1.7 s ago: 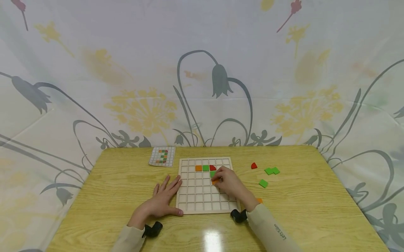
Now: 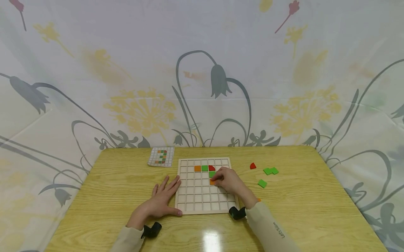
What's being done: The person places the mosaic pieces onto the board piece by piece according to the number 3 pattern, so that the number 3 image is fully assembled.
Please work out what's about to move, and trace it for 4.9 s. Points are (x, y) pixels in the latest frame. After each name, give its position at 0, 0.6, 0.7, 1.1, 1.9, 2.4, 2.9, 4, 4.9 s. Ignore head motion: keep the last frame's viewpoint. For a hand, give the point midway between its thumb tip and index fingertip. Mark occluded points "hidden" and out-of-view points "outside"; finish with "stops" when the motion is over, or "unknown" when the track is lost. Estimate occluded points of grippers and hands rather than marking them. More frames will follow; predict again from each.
green square tile: (262, 183) (262, 183) (262, 183) (262, 183) (262, 183) (262, 183) (262, 183) (263, 182) (240, 177)
right hand: (214, 181) (214, 180) (215, 180) (224, 174) (262, 172) (262, 182) (262, 183) (262, 181) (240, 177)

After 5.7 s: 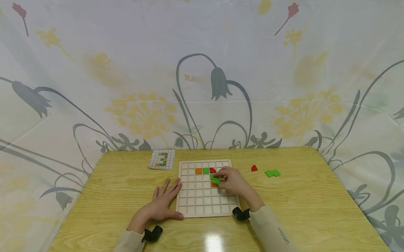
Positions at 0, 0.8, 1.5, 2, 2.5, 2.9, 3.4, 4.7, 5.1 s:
green square tile: (216, 181) (208, 184) stops
right hand: (218, 180) (210, 183) (210, 185) (209, 184) (209, 182) (224, 175) (252, 172) (278, 173) (280, 172)

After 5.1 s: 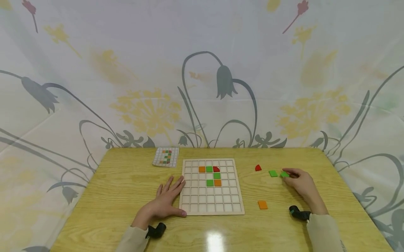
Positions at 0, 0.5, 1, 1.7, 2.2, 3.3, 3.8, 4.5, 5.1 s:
green square tile: (285, 175) (282, 174) (260, 181) (231, 192) (221, 193) (218, 191) stops
right hand: (284, 172) (281, 173) (260, 180) (231, 192) (222, 193) (219, 191) (219, 191) (230, 181) (252, 166)

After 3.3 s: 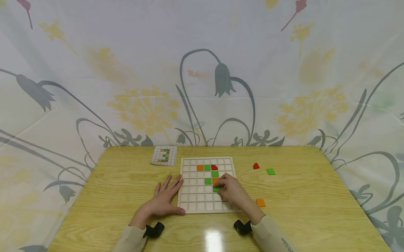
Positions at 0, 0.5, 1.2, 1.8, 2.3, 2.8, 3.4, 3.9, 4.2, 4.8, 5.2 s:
red quarter-circle tile: (256, 166) (256, 166) (256, 166) (256, 166) (256, 166) (255, 168) (254, 167) (237, 178) (225, 190) (220, 195) (220, 197)
right hand: (217, 189) (217, 189) (228, 180) (250, 164) (257, 162) (255, 166) (253, 167) (235, 179) (223, 191) (217, 194) (219, 196)

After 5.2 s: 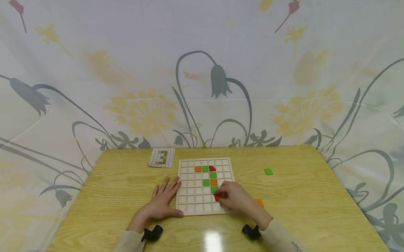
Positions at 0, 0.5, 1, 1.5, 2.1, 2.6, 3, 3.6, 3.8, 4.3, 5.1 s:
right hand: (217, 196) (217, 199) (218, 198) (216, 199) (220, 193) (241, 183) (265, 174) (272, 170) stops

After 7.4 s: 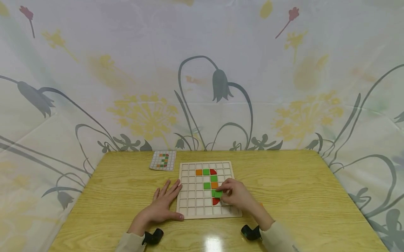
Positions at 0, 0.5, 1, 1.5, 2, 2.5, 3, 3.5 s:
green square tile: (218, 195) (209, 202) stops
right hand: (220, 194) (211, 202) (210, 203) (214, 196) (231, 187) (250, 187) (257, 199) (258, 204)

